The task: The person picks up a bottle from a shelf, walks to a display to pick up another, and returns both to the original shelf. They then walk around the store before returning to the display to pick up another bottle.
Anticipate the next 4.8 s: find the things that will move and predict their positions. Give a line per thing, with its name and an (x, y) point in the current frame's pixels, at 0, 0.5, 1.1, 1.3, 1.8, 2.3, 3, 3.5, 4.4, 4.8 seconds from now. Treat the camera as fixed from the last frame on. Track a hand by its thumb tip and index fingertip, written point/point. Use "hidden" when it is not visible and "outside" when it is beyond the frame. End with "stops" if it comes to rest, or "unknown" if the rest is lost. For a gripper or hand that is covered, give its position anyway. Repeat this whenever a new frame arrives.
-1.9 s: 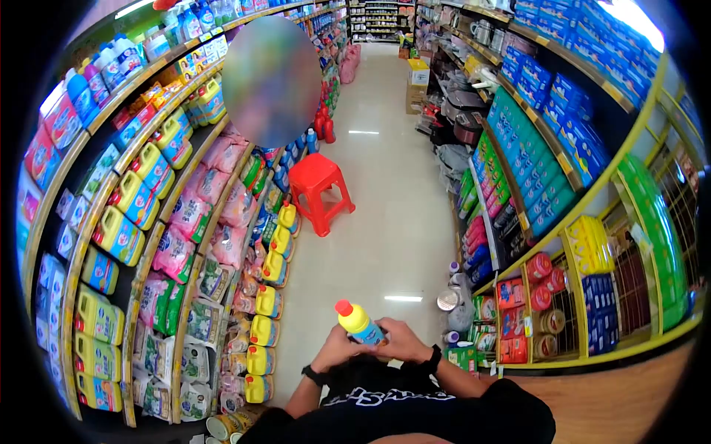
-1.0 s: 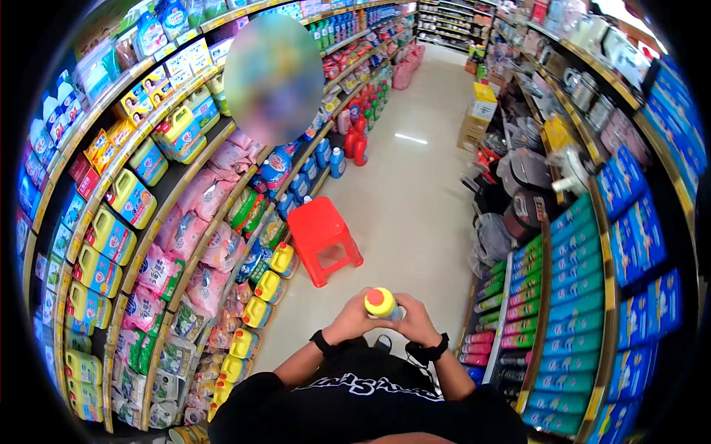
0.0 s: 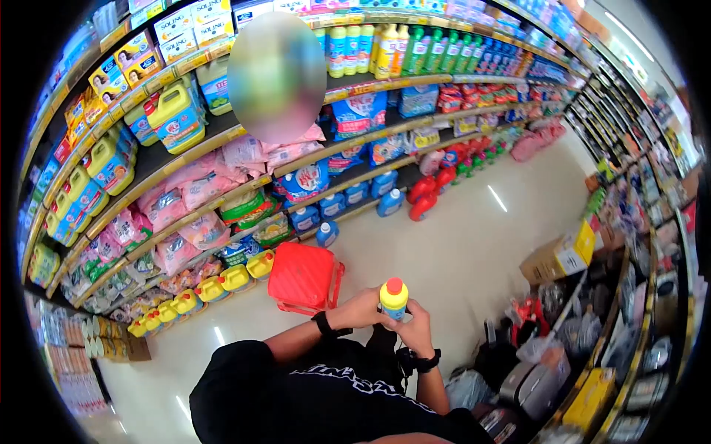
yellow detergent bottle with red cap and blue label: (393, 300) (422, 183) (350, 77) (342, 65) (327, 47) (327, 48) (324, 56) (324, 56) hidden hidden
left hand: (394, 325)/(399, 296) (429, 197)/(419, 171) (357, 88)/(345, 67) (341, 71)/(331, 54) (331, 58)/(313, 49) (336, 66)/(323, 62) (330, 291)/(313, 293) (291, 406)/(278, 413) (175, 443)/(172, 442) (116, 426)/(114, 426)
right hand: (385, 319)/(395, 301) (421, 197)/(419, 171) (360, 96)/(355, 73) (345, 82)/(343, 62) (333, 67)/(332, 53) (333, 71)/(329, 64) (343, 300)/(315, 299) (310, 409)/(292, 421) outside (114, 440)/(111, 434)

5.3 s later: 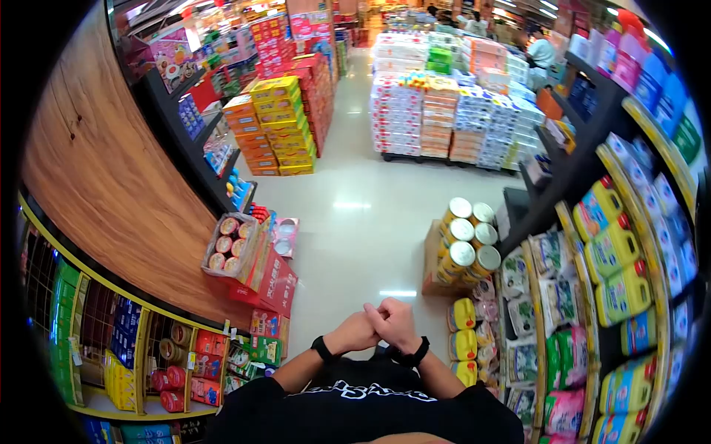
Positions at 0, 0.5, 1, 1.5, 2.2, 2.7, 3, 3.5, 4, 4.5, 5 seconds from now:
yellow detergent bottle with red cap and blue label: hidden (402, 81) (402, 81) (402, 81) (402, 81) (402, 81) (402, 81) (399, 80) (389, 84) (380, 96) (377, 126)
left hand: (383, 331)/(390, 321) (378, 212)/(381, 206) (378, 136)/(379, 135) (387, 97)/(388, 98) (388, 77)/(387, 78) (395, 69)/(396, 70) (397, 67)/(397, 68) (387, 75)/(393, 72) (383, 75)/(391, 74) (367, 82)/(375, 86) (368, 105)/(374, 112)
right hand: (366, 307)/(381, 316) (362, 195)/(370, 197) (370, 119)/(372, 124) (382, 84)/(387, 89) (386, 72)/(388, 75) (395, 77)/(402, 77) (396, 79)/(403, 77) (391, 72)/(393, 78) (384, 69)/(387, 74) (366, 80)/(371, 87) (371, 105)/(369, 116)

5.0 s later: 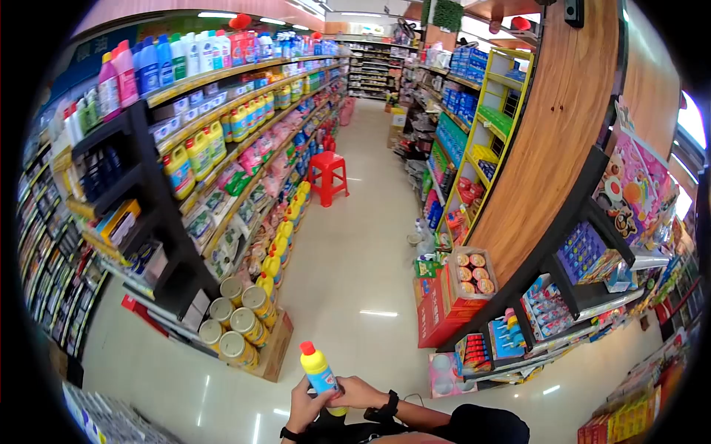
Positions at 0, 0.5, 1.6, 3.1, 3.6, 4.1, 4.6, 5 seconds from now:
yellow detergent bottle with red cap and blue label: (321, 377) (334, 279) (352, 164) (368, 115) (352, 107) (326, 98) (300, 94) (291, 93)
left hand: (333, 389)/(324, 377) (333, 280)/(323, 275) (354, 158)/(346, 159) (369, 113)/(364, 114) (355, 103)/(351, 105) (331, 94)/(326, 93) (307, 88)/(302, 86) (297, 89)/(292, 87)
right hand: (328, 402)/(334, 389) (326, 293)/(336, 291) (351, 163)/(356, 166) (367, 112)/(370, 115) (354, 106)/(355, 107) (330, 95)/(327, 94) (305, 92)/(302, 89) (301, 90)/(297, 88)

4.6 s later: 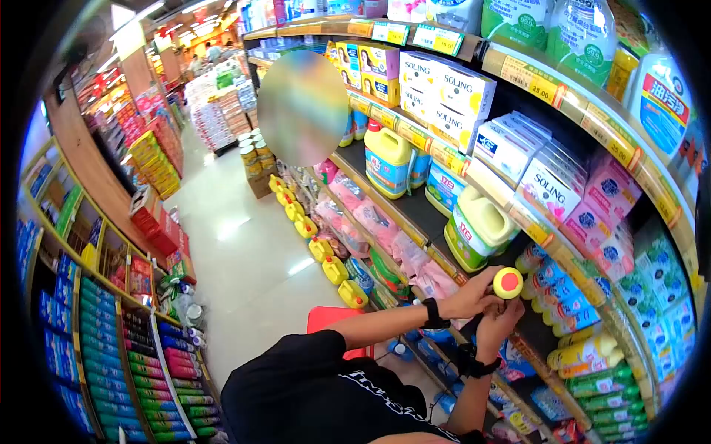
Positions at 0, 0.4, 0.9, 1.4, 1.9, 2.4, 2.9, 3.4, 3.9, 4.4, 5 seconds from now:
yellow detergent bottle with red cap and blue label: (505, 287) (528, 261) (529, 263) (528, 259) (528, 259) (528, 259) hidden hidden hidden hidden hidden
left hand: (500, 300)/(507, 269) (529, 274)/(532, 243) (530, 281)/(531, 249) (410, 352)/(405, 331) (228, 393)/(219, 382) (170, 347)/(169, 345) (148, 287)/(151, 291) (150, 231)/(155, 227) (169, 178)/(175, 176) (182, 152)/(185, 150) (183, 122)/(185, 126)
right hand: (495, 303)/(517, 287) (516, 288)/(534, 271) (513, 301)/(531, 282) (404, 378)/(401, 348) (228, 418)/(211, 395) (171, 362)/(163, 346) (144, 295)/(140, 286) (142, 225)/(140, 224) (166, 175)/(164, 177) (171, 145)/(171, 145) (181, 119)/(181, 121)

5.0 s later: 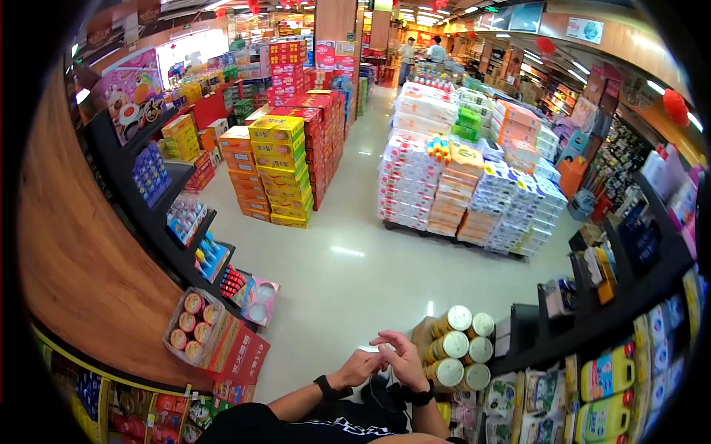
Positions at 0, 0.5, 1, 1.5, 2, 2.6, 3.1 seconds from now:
left hand: (381, 354)/(382, 370) (419, 244)/(418, 254) (415, 198)/(413, 207) (429, 167)/(426, 170) (451, 149)/(448, 148) (440, 147)/(431, 143) (436, 145)/(429, 144)
right hand: (381, 348)/(379, 335) (406, 231)/(404, 226) (408, 187)/(407, 186) (428, 154)/(428, 154) (447, 143)/(447, 143) (439, 139)/(441, 138) (434, 139)/(436, 140)

